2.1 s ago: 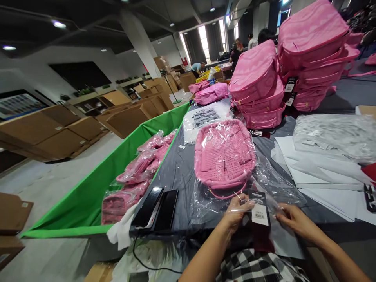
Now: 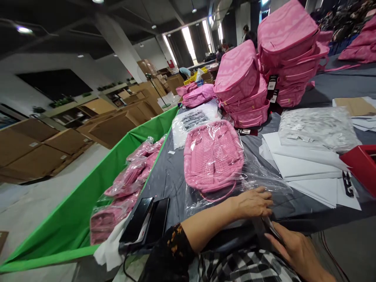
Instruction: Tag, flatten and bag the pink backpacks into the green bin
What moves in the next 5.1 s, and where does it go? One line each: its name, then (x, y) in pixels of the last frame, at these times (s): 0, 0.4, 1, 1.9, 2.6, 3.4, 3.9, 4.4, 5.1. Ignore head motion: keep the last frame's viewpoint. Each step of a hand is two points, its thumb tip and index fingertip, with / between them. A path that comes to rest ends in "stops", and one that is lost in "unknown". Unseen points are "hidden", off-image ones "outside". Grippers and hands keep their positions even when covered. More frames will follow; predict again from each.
pink backpack with mesh back: (214, 157) (214, 157) (213, 159) (225, 155) (228, 161) stops
clear plastic bag: (220, 171) (226, 175) (222, 168) (235, 178) (240, 178) (240, 182) (247, 177) (242, 178) (238, 180)
left hand: (266, 213)/(264, 214) (249, 192)/(257, 183) (259, 151)/(257, 143) (248, 177)/(254, 166) (189, 223)/(187, 232) (193, 250)/(198, 252) (195, 221)/(198, 227) (188, 214)/(191, 221) (187, 219)/(190, 223)
right hand: (274, 234)/(268, 228) (271, 160)/(265, 162) (274, 182)/(269, 173) (289, 200)/(301, 212) (303, 202)/(314, 203) (323, 215)/(325, 213) unknown

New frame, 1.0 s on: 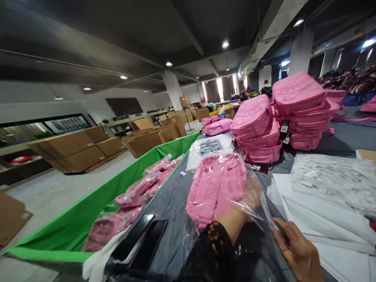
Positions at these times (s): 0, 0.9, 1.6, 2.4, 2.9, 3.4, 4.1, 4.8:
pink backpack with mesh back: (217, 188) (228, 187) (229, 195) stops
clear plastic bag: (224, 201) (235, 216) (241, 217) (240, 222) (249, 218) (242, 217) (238, 218) (236, 215)
left hand: (265, 190)/(263, 181) (250, 218)/(258, 206) (177, 257)/(173, 268) outside (184, 256)/(185, 267) (179, 244)/(180, 255) (177, 250)/(179, 258) (170, 249)/(179, 251)
right hand: (274, 230)/(270, 218) (294, 262)/outside (313, 272)/(332, 281) outside unknown

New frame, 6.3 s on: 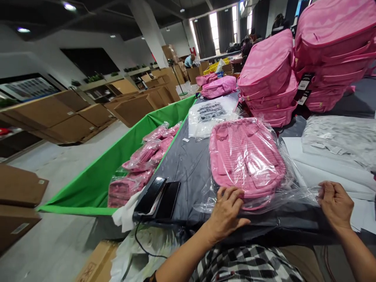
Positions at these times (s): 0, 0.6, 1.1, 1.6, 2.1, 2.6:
clear plastic bag: (251, 169) (251, 166) (251, 165) (243, 166) (242, 167) (248, 166)
left hand: (252, 218)/(244, 205) (239, 191)/(235, 199) (239, 192)/(235, 199) (238, 190)/(230, 198) (237, 190)/(227, 198) (232, 191)/(227, 197)
right hand: (323, 179)/(319, 185) (317, 181)/(314, 187) (323, 182)/(322, 184) outside outside (336, 203)/(341, 215)

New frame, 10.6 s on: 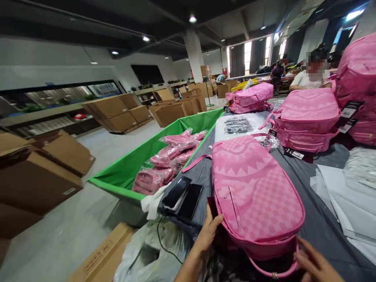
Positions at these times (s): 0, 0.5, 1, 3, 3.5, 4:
pink backpack with shark-mouth pattern: (256, 196) (257, 194) (255, 193) hidden hidden (258, 185)
left hand: (223, 213)/(210, 197) (227, 195)/(224, 194) (227, 193)/(223, 192) unknown
right hand: (302, 248)/(289, 234) (281, 214)/(288, 241) (279, 219)/(277, 243) (354, 184)/(360, 186) unknown

